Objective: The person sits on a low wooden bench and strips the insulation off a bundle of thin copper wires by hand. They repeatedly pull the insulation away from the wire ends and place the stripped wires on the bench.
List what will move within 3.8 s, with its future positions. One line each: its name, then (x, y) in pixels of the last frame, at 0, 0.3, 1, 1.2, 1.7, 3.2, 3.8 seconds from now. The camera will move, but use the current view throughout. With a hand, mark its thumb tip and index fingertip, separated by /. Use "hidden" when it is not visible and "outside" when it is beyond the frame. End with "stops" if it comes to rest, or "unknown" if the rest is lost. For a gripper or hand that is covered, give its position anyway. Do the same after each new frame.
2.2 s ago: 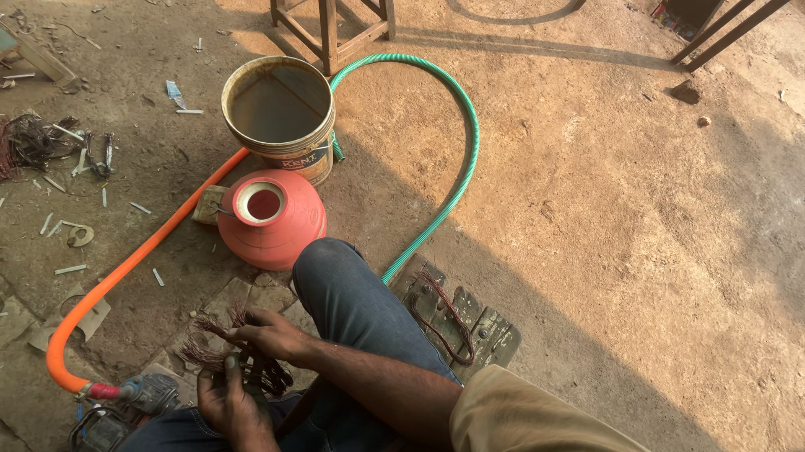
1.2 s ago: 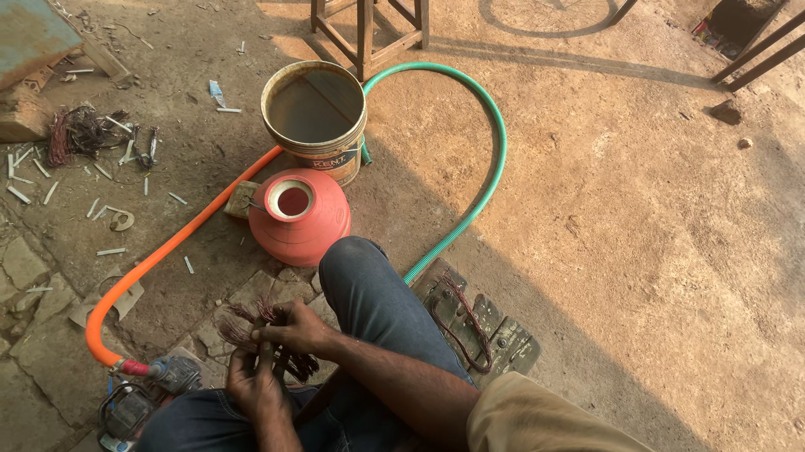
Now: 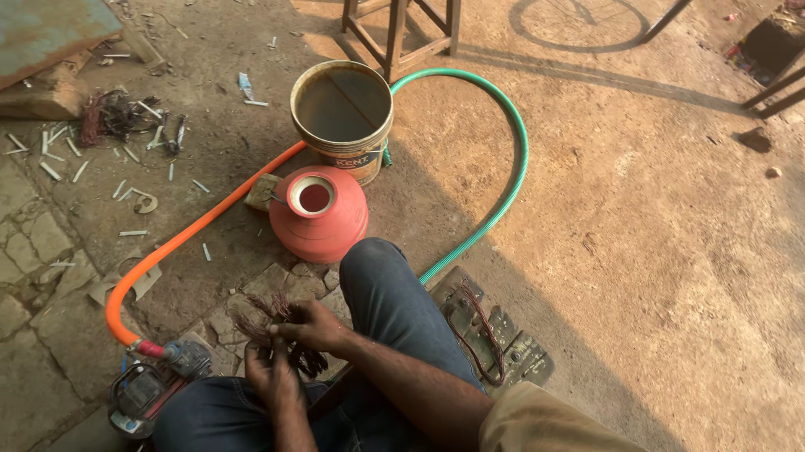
right hand: (275, 331)/(280, 328) (276, 327)/(280, 328) (281, 324)/(290, 324) (280, 325)/(285, 328) (288, 304)/(292, 311) (284, 324)/(287, 324) (283, 319)/(282, 321)

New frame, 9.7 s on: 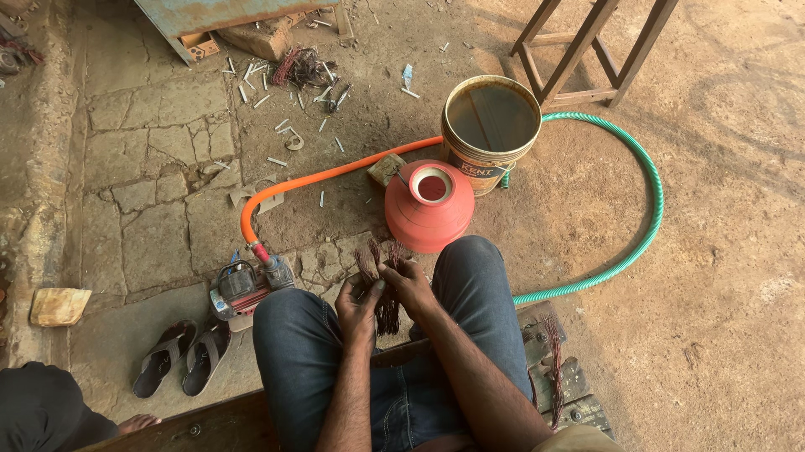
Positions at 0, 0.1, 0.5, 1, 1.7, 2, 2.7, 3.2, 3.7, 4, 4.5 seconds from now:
large bundle of copper wires: (382, 288) (382, 287) (383, 286) (377, 264) (381, 266) stops
left hand: (380, 284)/(371, 275) (380, 284)/(371, 275) (380, 280)/(368, 270) (374, 265)/(365, 257) (378, 267)/(370, 258) (376, 265)/(368, 257) (377, 268)/(368, 258) (377, 267)/(368, 259) (374, 266)/(365, 260) (362, 266)/(352, 264) (370, 267)/(361, 260)
right hand: (380, 264)/(381, 273) (378, 265)/(379, 273) (380, 265)/(380, 264) (382, 247)/(377, 248) (380, 248)/(379, 248) (386, 241)/(382, 250) (377, 247)/(377, 249) (382, 243)/(379, 250) (380, 245)/(376, 246) (374, 254)/(375, 251) (391, 235)/(393, 245)

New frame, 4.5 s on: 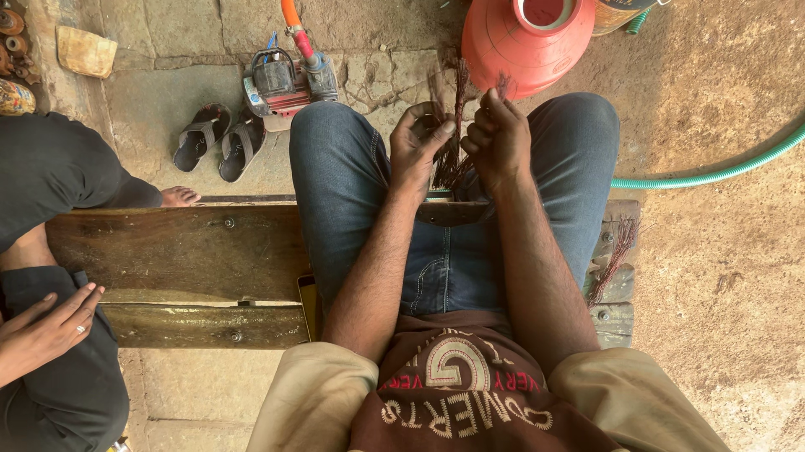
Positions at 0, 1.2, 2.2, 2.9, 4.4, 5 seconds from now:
right hand: (494, 90)/(489, 105) (486, 97)/(481, 94) (443, 119)/(451, 119) (479, 98)/(474, 101) (490, 91)/(479, 101) (472, 99)/(469, 101)

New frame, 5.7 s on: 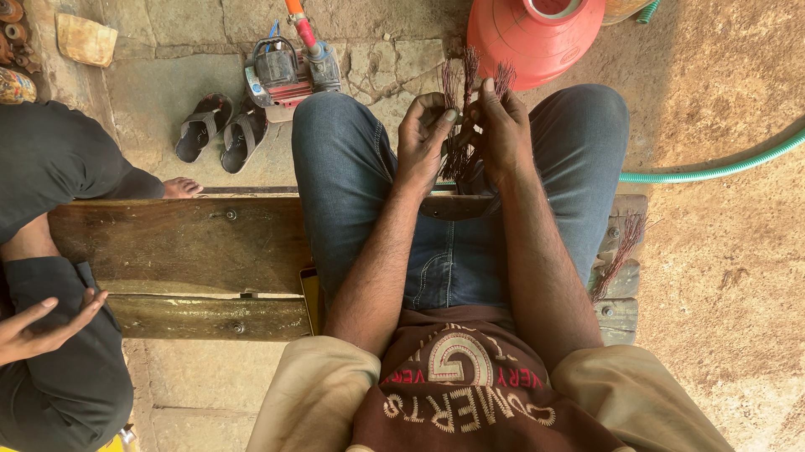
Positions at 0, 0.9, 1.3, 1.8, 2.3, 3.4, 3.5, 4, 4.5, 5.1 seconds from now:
right hand: (488, 79)/(478, 94) (485, 93)/(475, 94) (480, 88)/(474, 91) (477, 97)/(474, 94) (475, 98)/(472, 92) (463, 98)/(467, 91) (464, 99)/(467, 93) (475, 98)/(473, 92) (481, 96)/(472, 91) (474, 88)/(473, 92)

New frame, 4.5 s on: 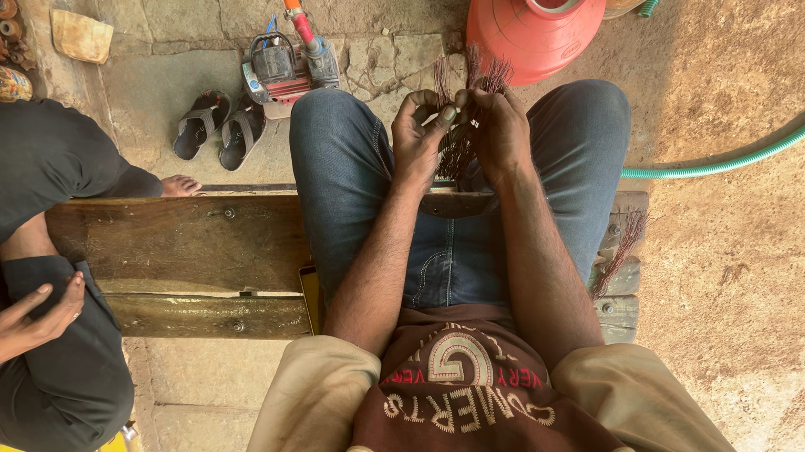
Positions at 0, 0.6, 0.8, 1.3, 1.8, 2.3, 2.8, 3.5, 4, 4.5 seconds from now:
right hand: (483, 94)/(474, 90) (476, 87)/(475, 91) (490, 83)/(479, 91) (475, 89)/(472, 86) (460, 98)/(460, 92) (480, 96)/(473, 96) (465, 94)/(461, 93) (463, 94)/(460, 92) (474, 88)/(465, 85) (478, 90)/(471, 90)

